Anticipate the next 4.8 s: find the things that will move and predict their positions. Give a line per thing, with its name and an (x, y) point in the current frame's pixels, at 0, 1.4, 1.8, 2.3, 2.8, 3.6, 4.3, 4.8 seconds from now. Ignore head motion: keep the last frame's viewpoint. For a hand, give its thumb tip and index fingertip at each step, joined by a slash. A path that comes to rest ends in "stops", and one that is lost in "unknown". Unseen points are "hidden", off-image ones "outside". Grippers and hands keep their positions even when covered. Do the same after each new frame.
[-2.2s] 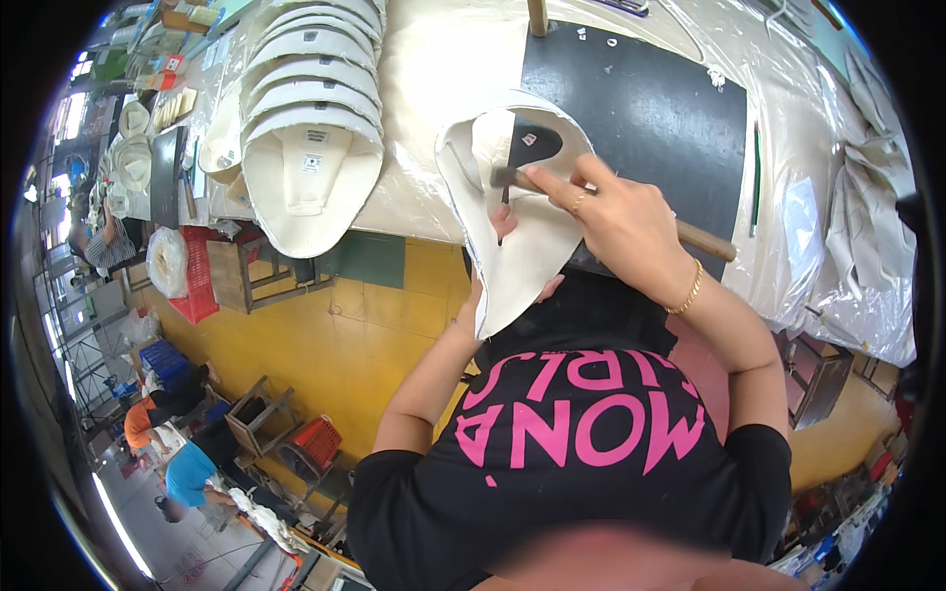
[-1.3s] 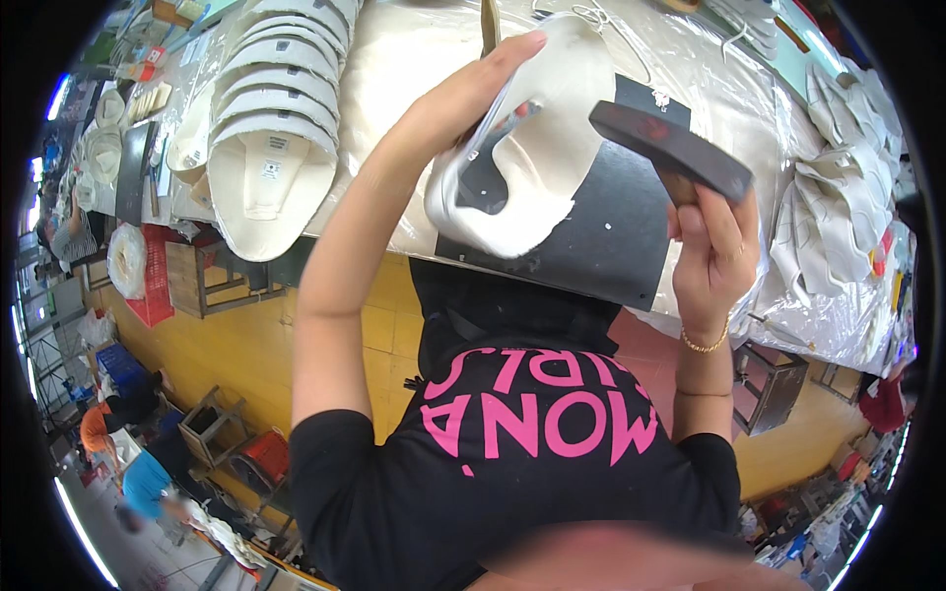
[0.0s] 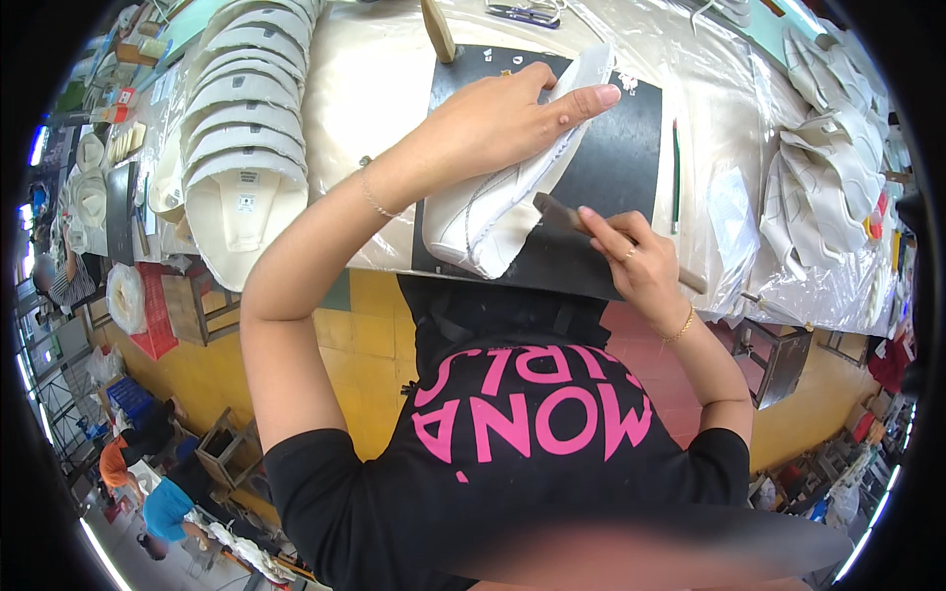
white shoe upper with navy heel: (503, 185) (518, 130) (510, 137) (509, 140) (501, 139) (451, 101) outside outside
hammer with wooden handle: (609, 241) hidden (700, 230) stops
left hand: (617, 101)/(533, 115) (462, 153)/(494, 114) (452, 144)/(502, 129) (479, 174)/(507, 151) (426, 158)/(480, 131) (408, 191)/(472, 169) (465, 155)/(474, 157) outside
right hand: (587, 240)/(572, 212) (541, 181)/(561, 119) (534, 187)/(565, 139) (536, 193)/(551, 150) (518, 188)/(553, 150) (630, 34)/(662, 47) outside (418, 14)/outside

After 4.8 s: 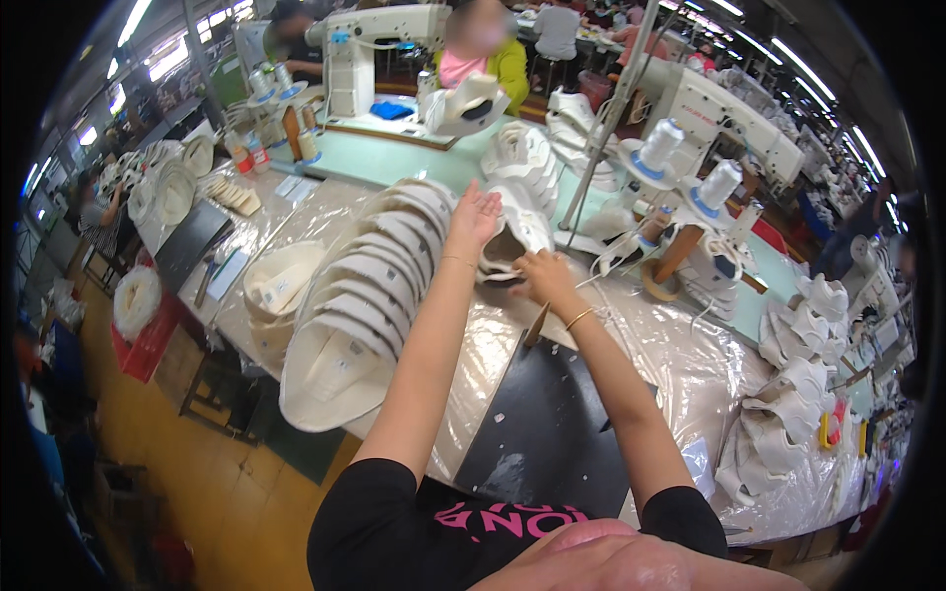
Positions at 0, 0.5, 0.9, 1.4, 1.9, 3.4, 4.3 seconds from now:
white shoe upper with navy heel: (467, 106) (488, 97) (453, 82) (497, 308) (518, 438) (554, 413) (541, 424)
left hand: (472, 177)/(479, 192) (457, 126)/(462, 129) (399, 70)/(409, 59) (411, 294)/(437, 268) (450, 416)/(490, 384) (542, 424)/(540, 383) (540, 477)/(541, 434)
right hand: (513, 289)/(519, 273) (518, 292)/(522, 274) (514, 287)/(516, 268) (601, 353)/(603, 295) (550, 471)/(533, 437) (585, 379)/(595, 390) (625, 420)/(588, 403)

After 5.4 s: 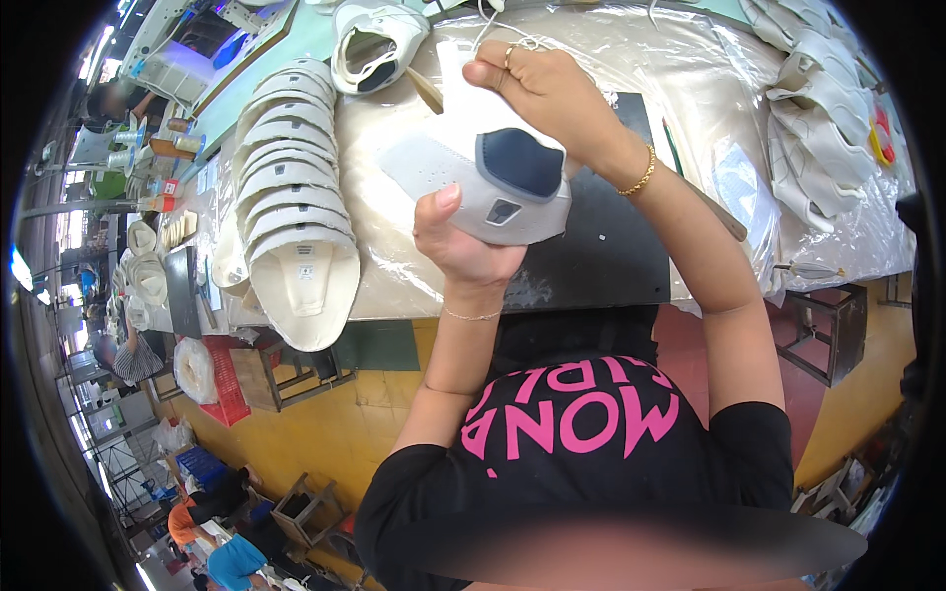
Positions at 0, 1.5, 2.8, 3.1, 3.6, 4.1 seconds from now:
white shoe upper with navy heel: (480, 155) (512, 185) (531, 179) (534, 180) (541, 163) (523, 150)
left hand: (429, 187)/(461, 115) (557, 273)/(568, 260) (541, 273)/(555, 241) (539, 281)/(551, 223) (534, 192)/(519, 94) (521, 225)/(540, 212)
right hand: (465, 70)/(475, 76) (578, 268)/(542, 238) (576, 277)/(566, 248) (576, 278)/(572, 248) (574, 179)/(590, 164) (583, 215)/(556, 204)

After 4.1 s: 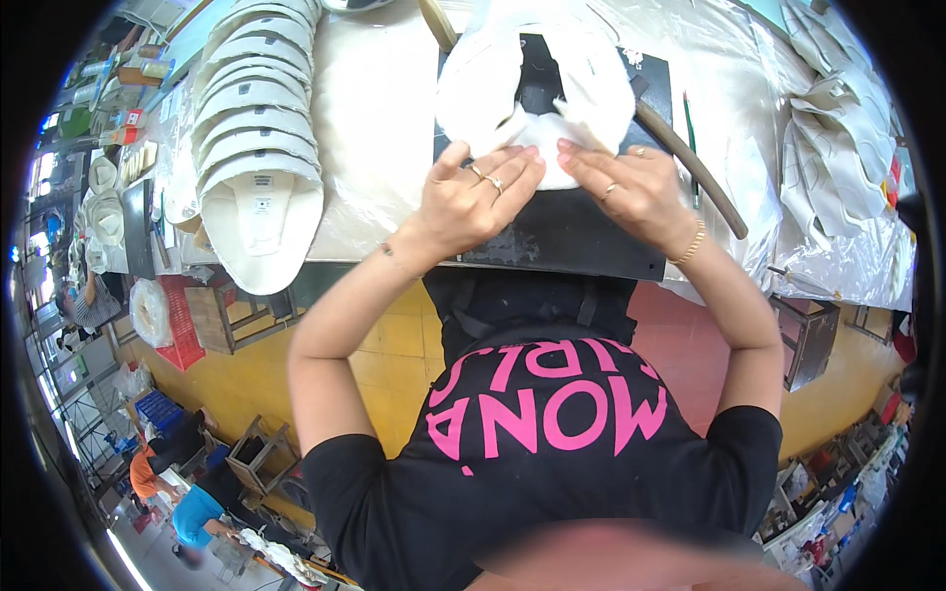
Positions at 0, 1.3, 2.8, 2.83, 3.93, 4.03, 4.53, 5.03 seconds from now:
white shoe upper with navy heel: (535, 89) (535, 126) (519, 94) (515, 98) (578, 86) (576, 83) (565, 85) (532, 139)
left hand: (519, 172)/(544, 161) (513, 234)/(534, 198) (499, 162)/(467, 143) (503, 162)/(472, 144) (493, 93)/(494, 91) (493, 91)/(493, 89) (505, 117)/(506, 116) (512, 125)/(486, 106)
right hand: (591, 173)/(564, 156) (580, 231)/(561, 203) (551, 168)/(548, 156) (554, 166)/(550, 154) (545, 146)/(548, 114) (538, 149)/(550, 119) (502, 148)/(515, 114) (528, 191)/(520, 153)

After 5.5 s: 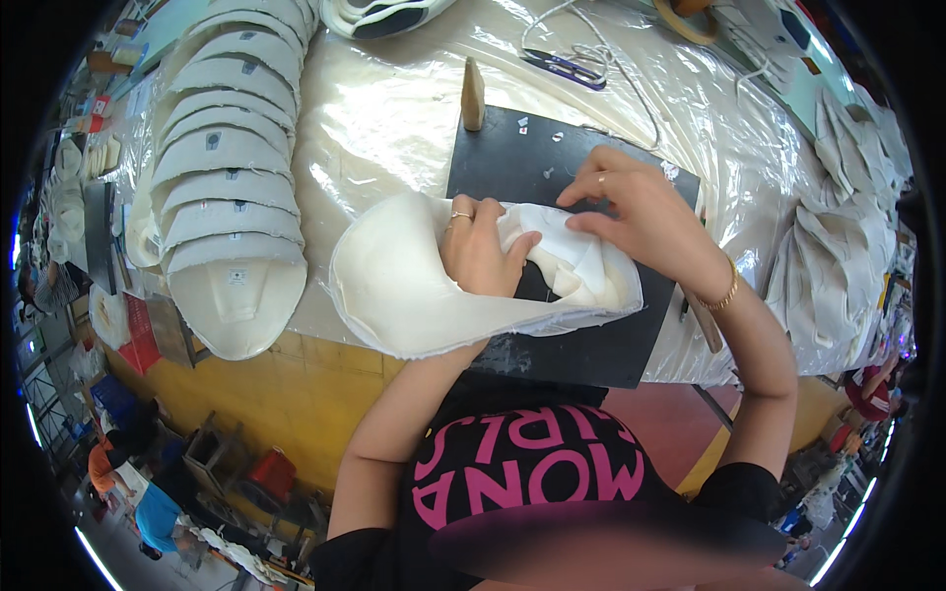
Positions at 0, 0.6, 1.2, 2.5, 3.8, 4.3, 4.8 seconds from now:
white shoe upper with navy heel: (480, 281) (481, 302) (492, 305) (524, 207) hidden (519, 240) (465, 277)
left hand: (533, 238)/(498, 219) (550, 244)/(509, 225) (539, 238)/(509, 227) (515, 179)/(520, 153) (491, 174)/(495, 151) (489, 246)/(489, 220) (482, 249)/(461, 220)
right hand: (581, 218)/(579, 196) (566, 224)/(567, 208) (570, 229)/(573, 217) (557, 371)/(542, 336) (545, 235)/(543, 214) (543, 271)/(520, 235) (519, 278)/(505, 228)

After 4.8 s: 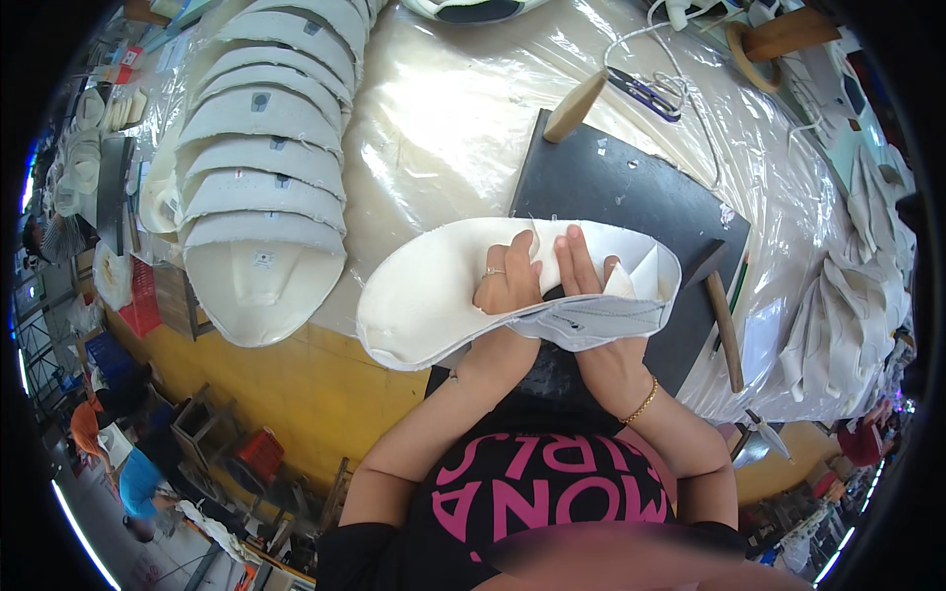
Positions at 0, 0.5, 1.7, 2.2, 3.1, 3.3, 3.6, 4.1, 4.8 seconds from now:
white shoe upper with navy heel: (517, 293) (505, 294) (551, 222) (556, 368) (576, 334) (586, 396) (599, 425) (594, 436) (591, 445)
left hand: (540, 266)/(522, 232) (522, 287)/(515, 234) (512, 316)/(544, 299) (568, 391)/(568, 351) (582, 318)/(586, 307) (614, 371)/(602, 344) (624, 418)/(605, 384) (627, 428)/(618, 390) (619, 434)/(602, 398)
right hand: (570, 300)/(566, 247) (552, 282)/(549, 218) (540, 322)/(540, 271) (585, 398)/(603, 370) (617, 401)/(626, 356) (619, 425)/(628, 382) (621, 443)/(636, 410) (624, 456)/(640, 424) (621, 467)/(634, 433)

